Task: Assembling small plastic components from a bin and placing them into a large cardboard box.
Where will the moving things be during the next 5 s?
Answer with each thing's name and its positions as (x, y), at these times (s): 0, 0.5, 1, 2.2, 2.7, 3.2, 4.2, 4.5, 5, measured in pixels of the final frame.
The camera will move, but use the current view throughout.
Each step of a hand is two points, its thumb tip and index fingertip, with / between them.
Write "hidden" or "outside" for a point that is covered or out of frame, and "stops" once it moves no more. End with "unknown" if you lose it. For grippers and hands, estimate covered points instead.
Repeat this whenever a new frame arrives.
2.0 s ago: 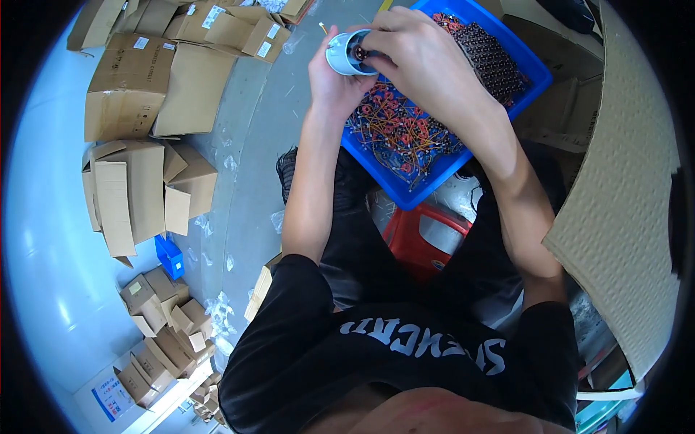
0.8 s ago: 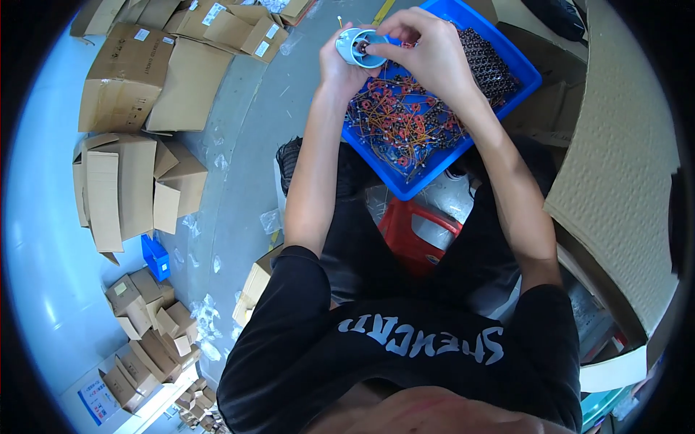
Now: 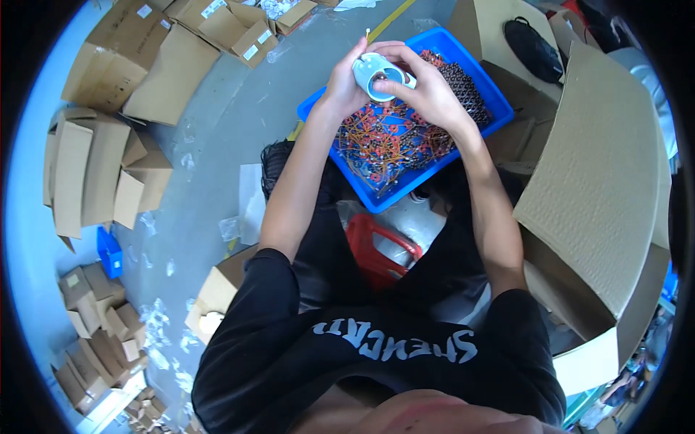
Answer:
light blue plastic cylindrical housing: (377, 76) (388, 60) (395, 63) (394, 73) (386, 96) stops
light blue plastic cylindrical housing: hidden hidden hidden hidden (408, 79) (409, 48) (360, 33) (336, 27) (376, 68)
small round component with orange wire: (379, 79) hidden hidden (395, 73) (386, 96) (382, 89) stops
small round component with orange wire: hidden hidden hidden hidden hidden hidden (425, 34) (389, 26) (411, 42)
left hand: (359, 37)/(400, 45) (392, 58)/(390, 46) (397, 64)/(389, 45) (398, 61)/(398, 56) (386, 86)/(381, 80) (382, 30)/(395, 36) (361, 43)/(346, 24) (316, 26)/(337, 19) (381, 61)/(377, 49)
right hand: (376, 88)/(377, 59) (389, 79)/(395, 47) (395, 82)/(403, 52) (395, 82)/(412, 69) (408, 92)/(426, 77) (421, 65)/(423, 56) (416, 45)/(428, 35) (373, 29)/(384, 21) (406, 39)/(409, 38)

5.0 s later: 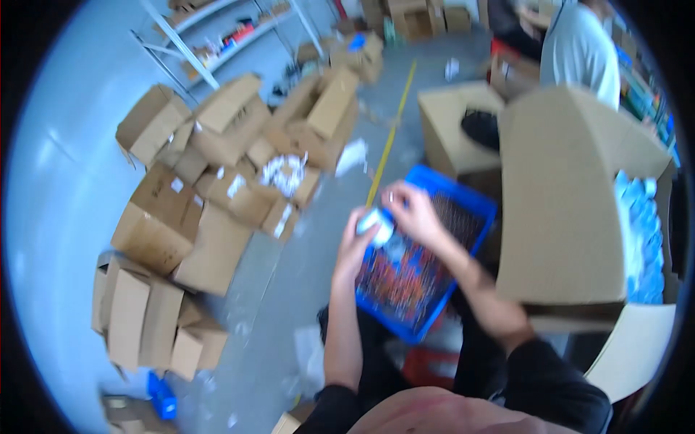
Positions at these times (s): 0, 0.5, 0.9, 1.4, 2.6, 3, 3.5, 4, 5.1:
light blue plastic cylindrical housing: (375, 227) (338, 196) (338, 212) (343, 212) (356, 211) (357, 218) (363, 223) (358, 228) (366, 229)
small round component with orange wire: (390, 197) (415, 174) (373, 215) (367, 219) (374, 209) (363, 218) (368, 223) (362, 229) hidden
left hand: (375, 221)/(371, 210) (318, 200)/(332, 187) (317, 210)/(340, 197) (316, 209)/(338, 200) (330, 209)/(358, 191) (336, 212)/(359, 194) (347, 213)/(367, 204) stops
right hand: (385, 198)/(388, 194) (412, 187)/(415, 180) (371, 223)/(368, 209) (368, 226)/(365, 215) (378, 218)/(376, 204) (368, 223)/(364, 212) (377, 225)/(373, 218) (369, 229)/(366, 224) (363, 234)/(363, 213)

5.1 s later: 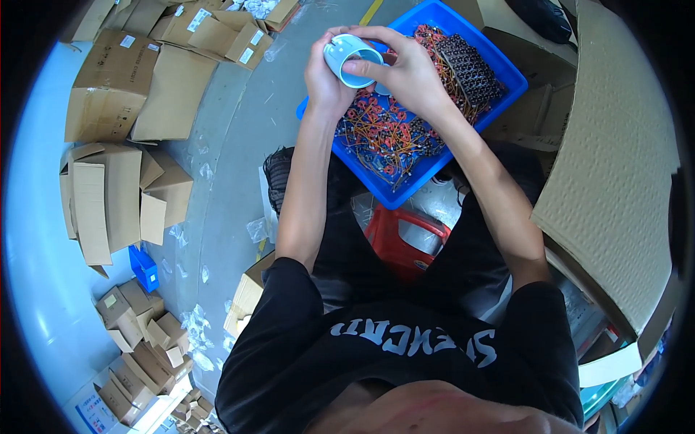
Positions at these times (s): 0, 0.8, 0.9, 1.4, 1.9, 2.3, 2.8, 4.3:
light blue plastic cylindrical housing: (382, 88) (382, 88) (382, 88) (382, 88) (423, 170) outside (606, 365) hidden
light blue plastic cylindrical housing: (353, 61) (385, 52) (385, 58) (381, 70) (458, 104) outside (609, 372) hidden
small round component with orange wire: hidden hidden (386, 58) (410, 69) (464, 102) hidden hidden hidden
left hand: (323, 37)/(359, 33) (367, 40)/(358, 31) (381, 54)/(372, 44) (373, 85)/(370, 81) unknown
right hand: (348, 67)/(353, 37) (388, 58)/(387, 32) (386, 56)/(396, 33) (388, 79)/(393, 75) (461, 151)/(464, 129) outside (612, 375)/(612, 375) (651, 197)/(650, 182)

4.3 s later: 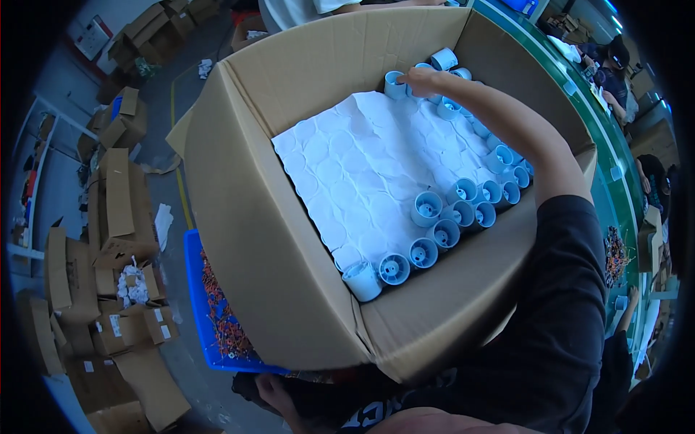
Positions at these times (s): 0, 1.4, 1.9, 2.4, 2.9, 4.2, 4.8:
light blue plastic cylindrical housing: (396, 85) (212, 265) (209, 271) (170, 324) (175, 340) stops
light blue plastic cylindrical housing: (422, 76) hidden (231, 271) stops
left hand: (270, 377)/(271, 376) (269, 364)/(268, 361) (260, 388)/(260, 385) (164, 335)/(170, 322) (158, 350)/(162, 341) (162, 365)/(158, 354) unknown
right hand: (416, 89)/(404, 84) (222, 266)/(221, 260) (216, 274)/(212, 268) (183, 344)/(189, 338) (239, 307)/(235, 300) (172, 353)/(163, 346) unknown

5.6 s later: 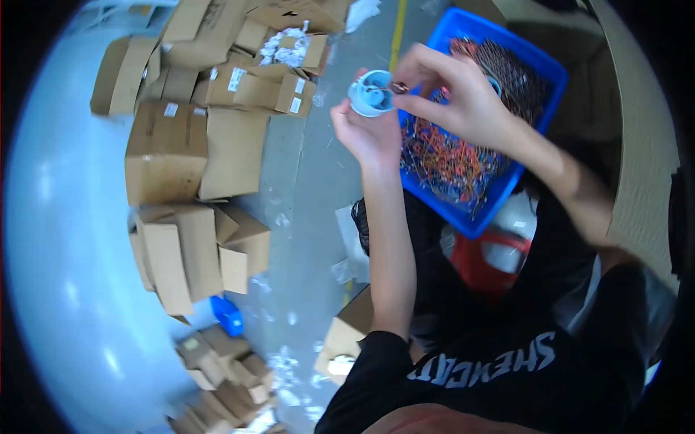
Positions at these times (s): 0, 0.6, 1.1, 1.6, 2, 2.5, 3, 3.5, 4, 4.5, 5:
light blue plastic cylindrical housing: (371, 93) (386, 85) (391, 89) (389, 97) (380, 101) (376, 104) (384, 104) (390, 102) (387, 101) (386, 107) (386, 101)
small round component with orange wire: (399, 88) (398, 82) (404, 87) (394, 100) (386, 103) (384, 106) (391, 103) (392, 99) (388, 101) (400, 107) (395, 93)
left hand: (344, 95)/(366, 69) (350, 87)/(365, 62) (357, 80)/(379, 59) (358, 85)/(380, 75) (353, 89)/(378, 73) (339, 94)/(369, 75) (349, 92)/(377, 77) (354, 91)/(382, 73) (357, 95)/(383, 77) (346, 99)/(376, 77) (344, 96)/(376, 71)
right hand: (408, 101)/(407, 81) (401, 92)/(397, 69) (407, 97)/(405, 79) (404, 107)/(394, 91) (396, 110)/(393, 92) (394, 110)/(396, 90) (398, 106)/(395, 89) (394, 96)/(409, 88) (397, 99)/(404, 89) (409, 119)/(407, 108) (402, 98)/(402, 90)

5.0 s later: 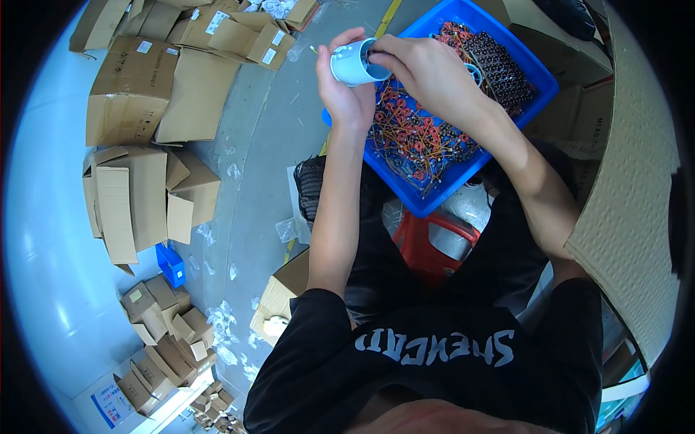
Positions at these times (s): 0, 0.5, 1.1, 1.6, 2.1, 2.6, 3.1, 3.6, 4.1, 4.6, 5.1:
light blue plastic cylindrical housing: (359, 62) (362, 65) (362, 66) (357, 69) (357, 70) (347, 67) (371, 67) (367, 52) (399, 69) (412, 83) (407, 87)
light blue plastic cylindrical housing: (472, 75) (472, 75) (472, 75) (472, 75) (472, 75) (472, 75) (472, 75) (472, 75) (467, 77) (462, 80) (398, 45)
small round component with orange wire: (370, 54) (366, 68) (366, 71) (364, 68) (364, 67) (349, 66) hidden hidden hidden (410, 83) (407, 84)
left hand: (316, 50)/(356, 30) (329, 50)/(362, 33) (329, 51)/(361, 34) (326, 54)/(359, 39) (331, 54)/(365, 44) (321, 52)/(350, 40) (319, 46)/(356, 41) (386, 52)/(361, 35) (380, 54)/(375, 47) (404, 74)/(396, 63) (384, 42)/(392, 32)
right hand: (377, 61)/(379, 54) (375, 64)/(378, 59) (366, 60)/(372, 52) (375, 74)/(376, 62) (373, 76)/(380, 66) (369, 73)/(376, 58) (366, 76)/(377, 48) (375, 58)/(381, 34) (400, 75)/(399, 47) (463, 62)/(475, 53) (429, 37)/(419, 35)

